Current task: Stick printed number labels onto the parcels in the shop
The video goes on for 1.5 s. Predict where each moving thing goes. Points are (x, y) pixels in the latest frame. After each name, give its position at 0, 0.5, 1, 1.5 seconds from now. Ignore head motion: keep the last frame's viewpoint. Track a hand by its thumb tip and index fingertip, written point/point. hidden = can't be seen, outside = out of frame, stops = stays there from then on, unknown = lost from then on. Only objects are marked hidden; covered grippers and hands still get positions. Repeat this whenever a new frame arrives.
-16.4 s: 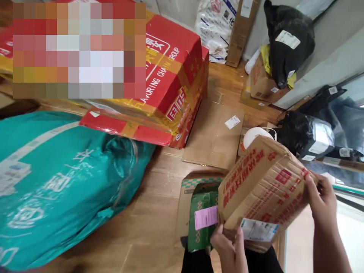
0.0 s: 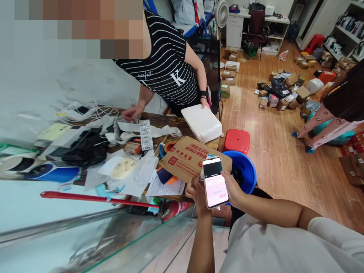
smartphone: (215, 182) (213, 184) (214, 184) (223, 186)
right hand: (219, 171)/(217, 175) (216, 173)/(214, 175) (218, 172)/(214, 173) (226, 174)/(222, 175)

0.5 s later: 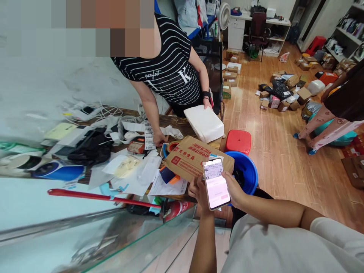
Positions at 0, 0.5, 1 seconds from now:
smartphone: (216, 183) (217, 183) (226, 185)
right hand: (219, 172)/(217, 174) (221, 171)/(217, 173) (229, 173)/(224, 174)

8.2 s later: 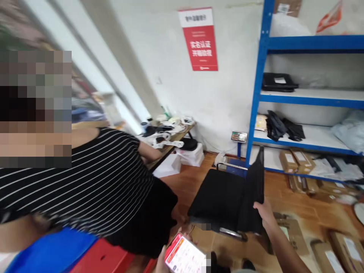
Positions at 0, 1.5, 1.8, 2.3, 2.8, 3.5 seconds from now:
smartphone: (185, 256) (174, 186) (168, 149) (161, 129) (156, 124) (164, 127)
black mesh office chair: (233, 199) (260, 193) (260, 193) hidden hidden hidden
strip of printed number labels: (171, 143) (171, 143) (171, 143) (171, 143) (171, 143) (143, 157)
left hand: (167, 249)/(178, 236) (169, 173)/(176, 169) (161, 141)/(171, 139) (154, 124)/(163, 123) (151, 119)/(159, 119) (154, 130)/(157, 132)

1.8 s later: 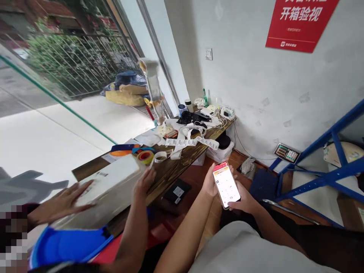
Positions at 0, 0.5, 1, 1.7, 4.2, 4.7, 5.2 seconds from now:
smartphone: (226, 185) (212, 133) (204, 120) (207, 120) (198, 135) (196, 136) (187, 131)
strip of printed number labels: (189, 143) (189, 143) (189, 143) (179, 146) hidden hidden (173, 154)
left hand: (216, 163)/(228, 160) (204, 122)/(213, 122) (199, 111)/(207, 112) (196, 120)/(198, 122) unknown
right hand: (227, 206)/(225, 184) (212, 137)/(213, 138) (205, 120)/(205, 124) (208, 126)/(210, 123) (197, 123)/(198, 123) (202, 140)/(198, 134) (191, 137)/(192, 131)

